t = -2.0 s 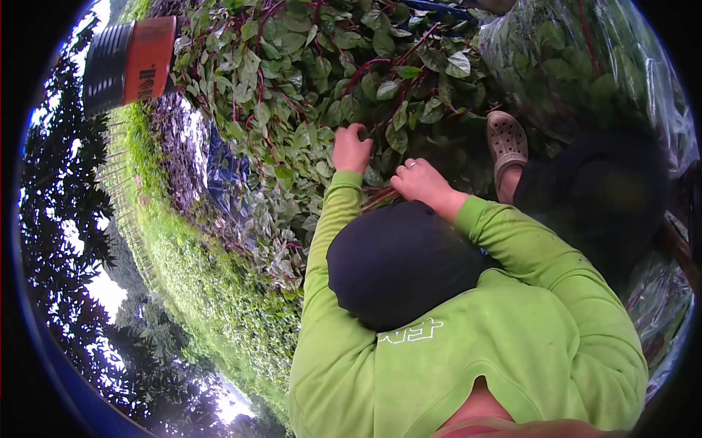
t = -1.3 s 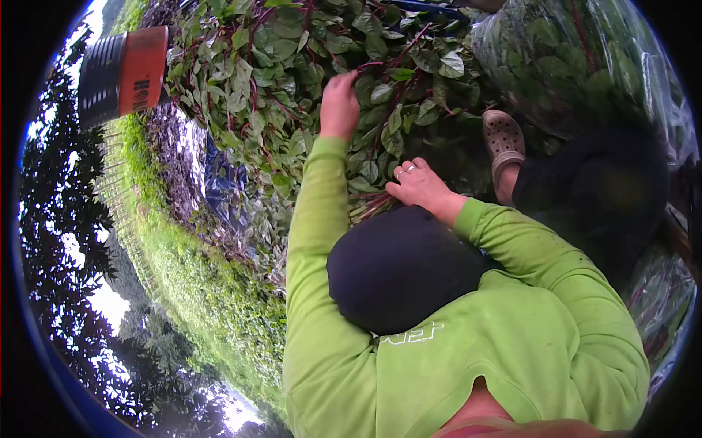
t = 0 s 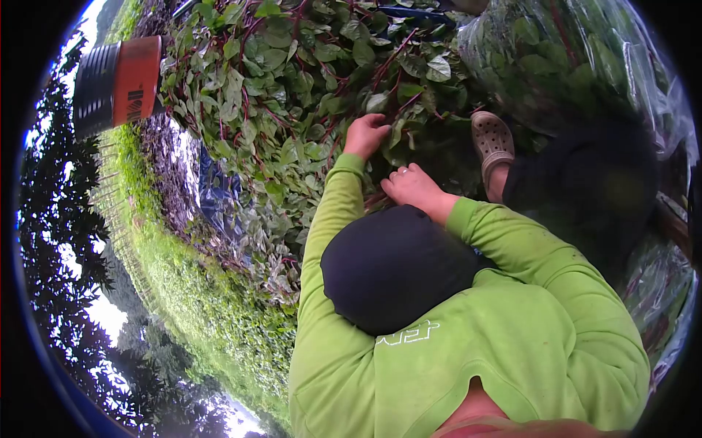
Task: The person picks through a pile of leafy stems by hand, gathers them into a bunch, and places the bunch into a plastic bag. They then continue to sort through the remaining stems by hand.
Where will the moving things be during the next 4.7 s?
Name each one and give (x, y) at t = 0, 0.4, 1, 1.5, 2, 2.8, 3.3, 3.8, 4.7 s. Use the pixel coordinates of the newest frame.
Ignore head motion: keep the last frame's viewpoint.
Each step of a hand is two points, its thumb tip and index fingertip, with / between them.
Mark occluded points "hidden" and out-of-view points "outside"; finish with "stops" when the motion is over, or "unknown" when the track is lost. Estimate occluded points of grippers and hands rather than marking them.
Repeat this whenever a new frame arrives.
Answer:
bunch of leafy red stems: (380, 198) (368, 207) (377, 203) (379, 198) (381, 200) (292, 141) hidden outside hidden
left hand: (385, 125)/(382, 116) (342, 158)/(345, 145) (369, 188)/(378, 188) (357, 89)/(357, 75) (370, 183)/(372, 176) (262, 197)/(248, 191) (292, 173)/(272, 165) (324, 140)/(311, 129) (265, 12)/(280, 6)
right hand: (394, 191)/(394, 188) (388, 195)/(384, 190) (400, 200)/(393, 189) (402, 195)/(395, 184) (392, 198)/(384, 191) (354, 108)/(320, 75) unknown

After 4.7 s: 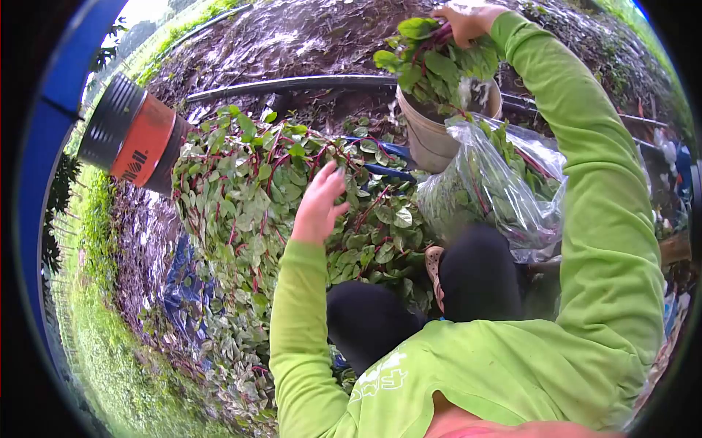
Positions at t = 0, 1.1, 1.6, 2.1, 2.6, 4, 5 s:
bunch of leafy red stems: (439, 60) (508, 61) (494, 146) (538, 119) (543, 113) (492, 176) hidden
clear plastic bag of greens: (494, 186) (501, 195) (486, 211) (488, 205) (495, 205) (501, 213) (464, 211)
left hand: (339, 173)/(333, 164) (474, 123)/(453, 127) (430, 151)/(438, 146) (469, 138)/(454, 144) (483, 119)/(480, 114) (468, 120)/(474, 124) (364, 194)/(368, 187)
right hand: (465, 42)/(434, 17) (545, 47)/(547, 37) (526, 184)/(537, 151) (557, 149)/(563, 126) (555, 145)/(558, 123) (527, 229)/(520, 206) (495, 176)/(490, 160)

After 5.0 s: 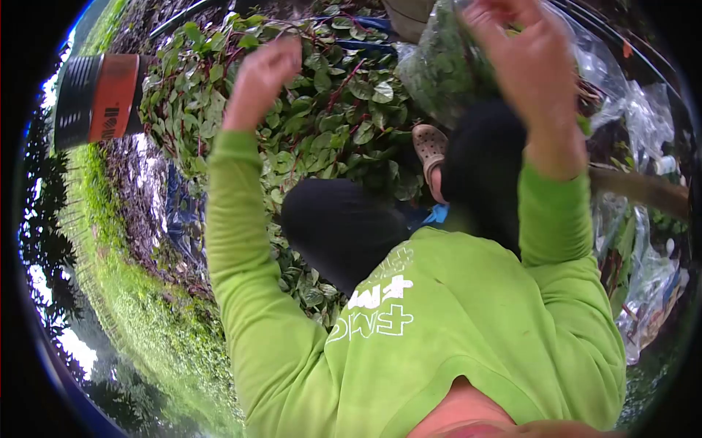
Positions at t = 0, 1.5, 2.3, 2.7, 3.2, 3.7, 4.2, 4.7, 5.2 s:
bunch of leafy red stems: hidden (358, 107) (352, 210) (354, 214) (356, 212) (351, 208) (350, 205) (349, 196) (359, 204)
left hand: (300, 64)/(307, 55) (258, 133)/(261, 124) (337, 215)/(344, 214) (345, 190)/(343, 179) (325, 157)/(327, 142) (273, 150)/(265, 141) (294, 136)/(289, 125) (332, 177)/(333, 170) (350, 167)/(346, 160)
right hand: (463, 13)/outside (394, 95)/(390, 81) (369, 207)/(364, 200) (368, 208)/(363, 205) (371, 203)/(365, 203) (370, 194)/(364, 195) (365, 195)/(362, 193) (358, 190)/(358, 187) (374, 196)/(370, 192)

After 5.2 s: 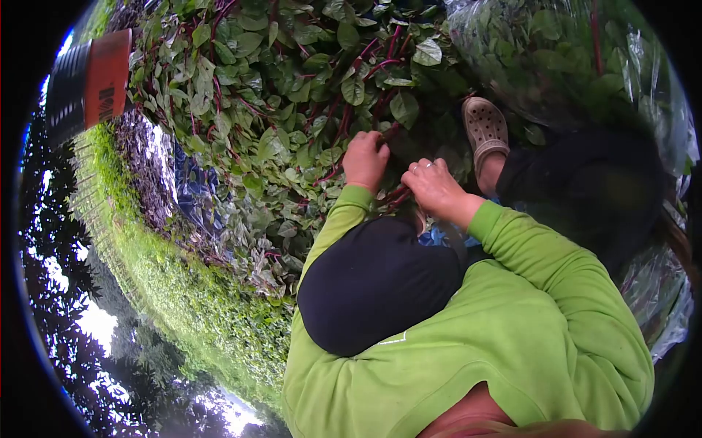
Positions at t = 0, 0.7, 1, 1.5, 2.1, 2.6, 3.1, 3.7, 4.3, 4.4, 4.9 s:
bunch of leafy red stems: (395, 197) (394, 201) (386, 208) (388, 204) (397, 205) (383, 203) (366, 193) (375, 207) (385, 207) (387, 207) (394, 203)
left hand: (384, 146)/(379, 136) (348, 122)/(347, 113) (300, 141)/(304, 131) (355, 175)/(362, 166) (412, 140)/(423, 128) (361, 139)/(360, 130) (343, 165)/(353, 153) (349, 176)/(349, 170) (367, 169)/(360, 167) (358, 166)/(355, 163) (386, 151)/(381, 147)
right hand: (414, 189)/(409, 183) (413, 194)/(407, 190) (404, 200)/(399, 195) (404, 197)/(399, 191) (410, 203)/(403, 197) (404, 196)/(401, 187) (385, 185)/(379, 177) (392, 215)/(384, 205) (400, 212)/(389, 203) (402, 209)/(394, 202) (407, 202)/(403, 197)

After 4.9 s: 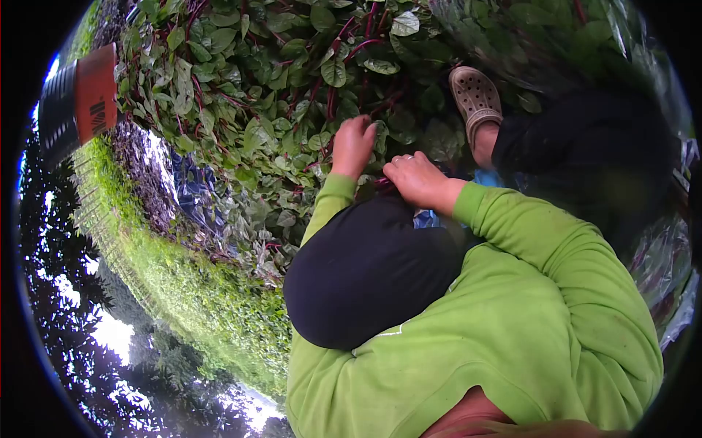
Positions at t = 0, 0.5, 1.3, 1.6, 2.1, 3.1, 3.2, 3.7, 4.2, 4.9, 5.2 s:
bunch of leafy red stems: (384, 182) (382, 175) (376, 178) (378, 179) (386, 169) (390, 148) (389, 143) (390, 152) (383, 159) (391, 151) (391, 141)
left hand: (373, 129)/(367, 125) (374, 147)/(368, 146) (360, 166)/(354, 165) (370, 166)/(366, 156) (374, 107)/(363, 93) (367, 56)/(362, 45) (368, 58)/(361, 48) (346, 83)/(338, 74) (361, 126)/(361, 113) (348, 90)/(350, 78) (365, 110)/(374, 99)
right hand: (397, 180)/(393, 174) (393, 168)/(388, 158) (393, 173)/(387, 167) (389, 174)/(385, 166) (394, 168)/(390, 163) (402, 143)/(394, 136) (399, 139)/(392, 131) (400, 147)/(393, 138) (394, 143)/(382, 136) (400, 139)/(390, 130) (410, 147)/(396, 132)

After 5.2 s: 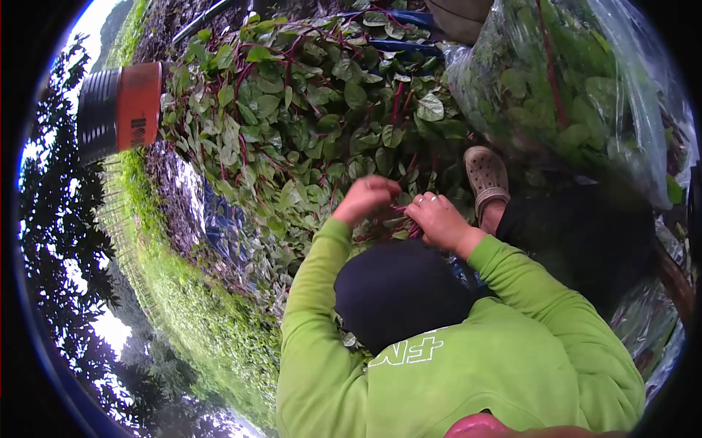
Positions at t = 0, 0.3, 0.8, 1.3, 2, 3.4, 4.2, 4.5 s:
bunch of leafy red stems: (406, 219) (415, 221) (413, 223) (405, 225) (416, 230) (412, 227) (405, 221) (394, 225)
left hand: (386, 189)/(395, 179) (396, 117)/(388, 108) (410, 232)/(412, 218) (397, 147)/(393, 142) (399, 167)/(398, 155) (382, 150)/(386, 142) (416, 146)/(415, 140) (336, 158)/(339, 143)

